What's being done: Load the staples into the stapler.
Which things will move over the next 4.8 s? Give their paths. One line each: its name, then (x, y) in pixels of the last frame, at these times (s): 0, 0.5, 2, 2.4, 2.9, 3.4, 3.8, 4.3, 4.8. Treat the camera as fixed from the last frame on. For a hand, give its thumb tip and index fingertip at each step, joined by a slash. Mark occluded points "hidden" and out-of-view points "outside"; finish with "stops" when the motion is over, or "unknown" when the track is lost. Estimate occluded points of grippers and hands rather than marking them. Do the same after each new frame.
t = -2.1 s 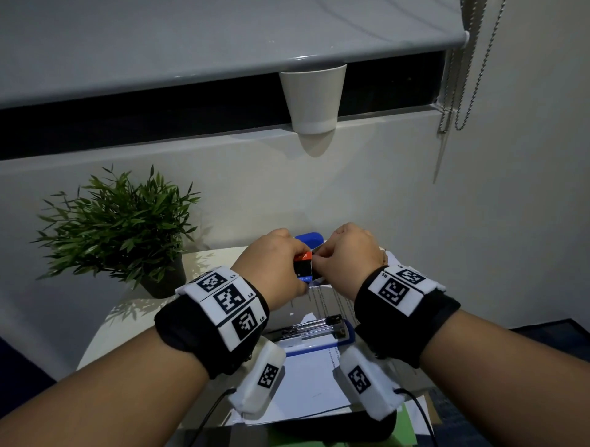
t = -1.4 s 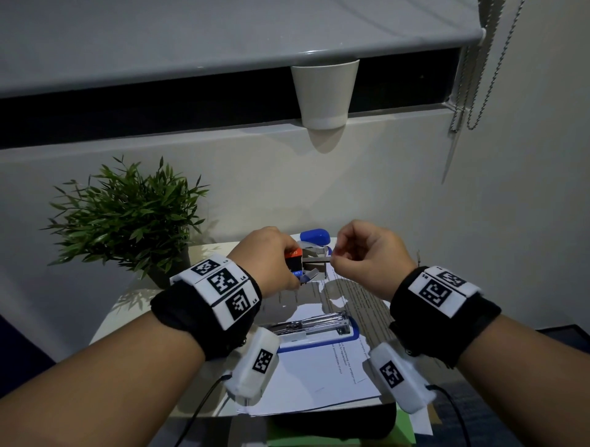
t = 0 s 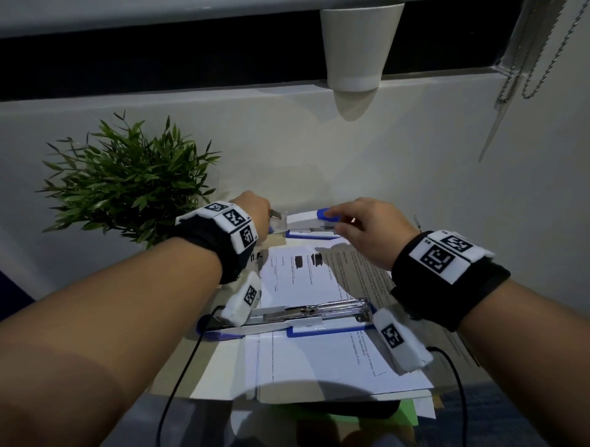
red and blue staple box: (274, 217) hidden (234, 239) stops
silver strip of staples: hidden (329, 281) (339, 305) (336, 309) (341, 307) (340, 308) (337, 308) (338, 298) (337, 287)
left hand: (273, 231)/(262, 224) (267, 244)/(266, 231) (301, 321)/(309, 306) stops
right hand: (333, 221)/(321, 210) (334, 282)/(329, 274) (350, 302)/(338, 301) (346, 302)/(332, 296) (352, 301)/(335, 295) (350, 298)/(325, 298) (345, 300)/(324, 296) (343, 289)/(331, 295) (343, 274)/(334, 278)

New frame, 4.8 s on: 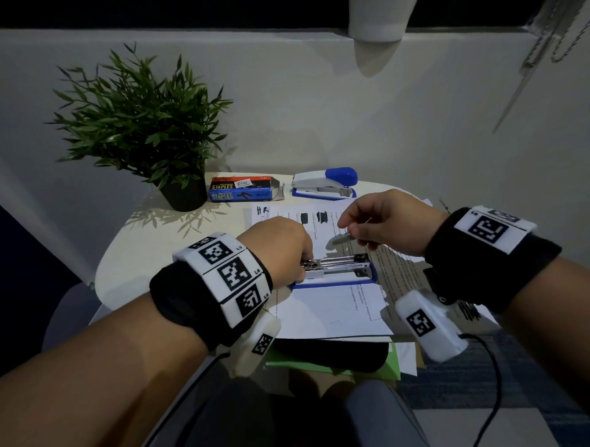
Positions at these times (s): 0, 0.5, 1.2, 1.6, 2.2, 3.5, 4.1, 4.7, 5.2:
silver strip of staples: (342, 239) (362, 244) (327, 256) (327, 258) (330, 260) (335, 262) (333, 263) (346, 258) (346, 260)
left hand: (305, 268)/(312, 258) (304, 267)/(312, 260) (306, 266)/(313, 256) (305, 265)/(313, 257) (305, 266)/(313, 257) (305, 265)/(313, 258) (305, 265)/(313, 258) (299, 270)/(315, 253) (257, 253)/(257, 238)
right hand: (349, 227)/(340, 229) (357, 241)/(358, 235) (337, 257)/(315, 248) (335, 257)/(318, 249) (331, 250)/(321, 256) (345, 267)/(339, 262) (341, 269)/(336, 265) (370, 264)/(356, 264) (361, 260)/(358, 260)

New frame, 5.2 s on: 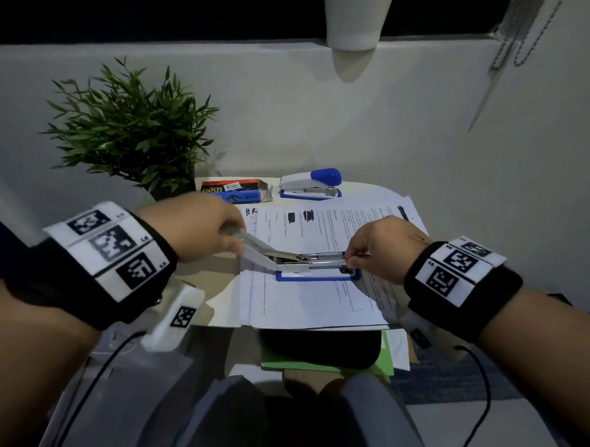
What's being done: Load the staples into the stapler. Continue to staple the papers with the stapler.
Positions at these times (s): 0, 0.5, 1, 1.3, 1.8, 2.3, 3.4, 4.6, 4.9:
blue and white stapler: (312, 265) (328, 258) (340, 266) (328, 270) (394, 264) (454, 235) (491, 178) (422, 143) (430, 146)
set of printed white papers: (330, 288) (330, 288) (330, 288) (330, 288) (330, 288) (342, 271) (329, 234) (329, 271) (333, 275)
left hand: (244, 250)/(244, 236) (346, 258)/(347, 219) (347, 271)/(350, 244) (300, 280)/(296, 264) (338, 265)/(350, 213) (290, 278)/(291, 275) (257, 203)/(265, 190) (262, 241)/(269, 221) (267, 241)/(275, 217)
right hand: (344, 254)/(342, 255) (355, 255)/(357, 240) (356, 243)/(352, 250) (344, 229)/(348, 253) (371, 251)/(380, 265) (438, 202)/(433, 223) (486, 144)/(477, 163) (459, 66)/(410, 122) (470, 79)/(440, 122)

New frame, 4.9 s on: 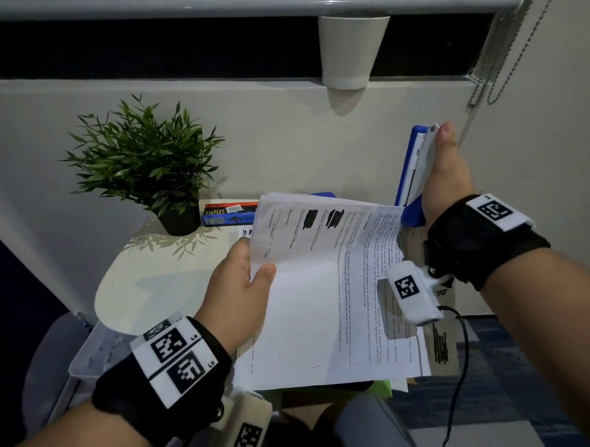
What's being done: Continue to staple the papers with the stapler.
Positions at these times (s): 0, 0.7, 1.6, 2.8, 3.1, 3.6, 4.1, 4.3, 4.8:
blue and white stapler: (417, 175) (387, 266) (376, 294) (385, 294) (394, 271) (364, 287) (366, 291) (369, 256) (303, 199)
set of printed white papers: (332, 293) (306, 301) (310, 307) (316, 328) (320, 325) (324, 325) (324, 325) (316, 321) (304, 323)
left hand: (270, 261)/(278, 239) (243, 273)/(246, 260) (296, 248)/(293, 238) (286, 307)/(293, 311) (275, 311)/(273, 326) (290, 296)/(319, 261) (289, 303)/(303, 276) (267, 258)/(269, 257) (271, 239)/(272, 241)
right hand: (448, 120)/(425, 154) (371, 215)/(361, 242) (359, 245)/(352, 267) (376, 245)/(362, 267) (374, 262)/(380, 247) (367, 304)/(351, 257) (368, 305)/(359, 272) (353, 265)/(361, 249) (285, 175)/(296, 173)

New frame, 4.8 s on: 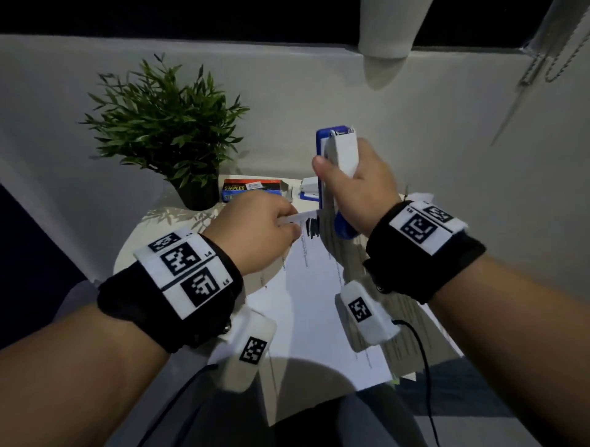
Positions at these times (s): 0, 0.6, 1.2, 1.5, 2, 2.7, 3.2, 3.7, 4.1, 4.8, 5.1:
blue and white stapler: (336, 177) (345, 190) (395, 298) (408, 284) (413, 267) (470, 168) (399, 253) (391, 146) (305, 190) (309, 192) (369, 191)
set of printed white papers: (332, 309) (343, 320) (325, 304) (329, 323) (337, 326) (345, 328) (335, 330) (331, 312) (318, 315) (321, 321) (306, 299)
left hand: (298, 218)/(298, 221) (310, 229)/(312, 221) (284, 231)/(293, 229) (279, 303)/(274, 311) (284, 302)/(280, 326) (289, 297)/(297, 306) (271, 309)/(296, 313) (269, 252)/(270, 247) (285, 233)/(281, 228) (316, 248)/(295, 231) (261, 240)/(267, 223)
right hand: (319, 150)/(330, 148) (344, 136)/(341, 178) (359, 283)/(366, 289) (379, 263)/(380, 272) (411, 209)/(390, 235) (431, 167)/(457, 145) (382, 245)/(384, 247) (356, 135)/(370, 132) (277, 150)/(286, 169) (299, 140)/(289, 185) (363, 129)/(343, 160)

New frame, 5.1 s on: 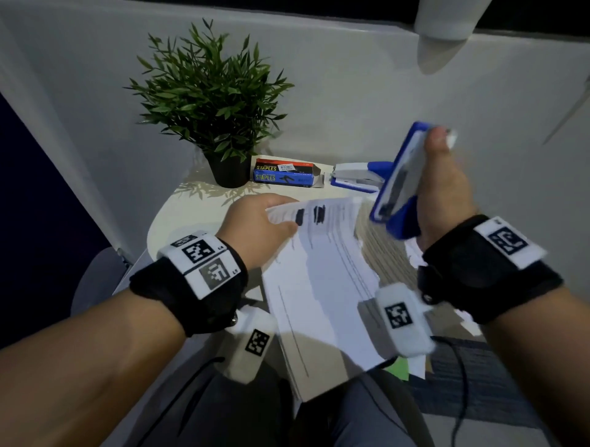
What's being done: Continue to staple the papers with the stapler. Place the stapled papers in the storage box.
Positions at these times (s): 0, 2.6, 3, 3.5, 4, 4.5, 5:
blue and white stapler: (407, 182) (401, 236) (401, 236) hidden hidden hidden hidden
set of printed white papers: (336, 286) outside (96, 290) (115, 270) (134, 271) (161, 267) (155, 268)
left hand: (295, 222)/(302, 205) outside (36, 279)/(52, 276) (78, 248)/(85, 248) (136, 216)/(137, 236) (134, 257)/(135, 240) (143, 260)/(147, 248)
right hand: (428, 111)/(392, 145) (100, 252)/(128, 213) (140, 262)/(133, 225) (128, 275)/(127, 229) (126, 271)/(126, 231) (116, 271)/(121, 231) (125, 273)/(128, 234)

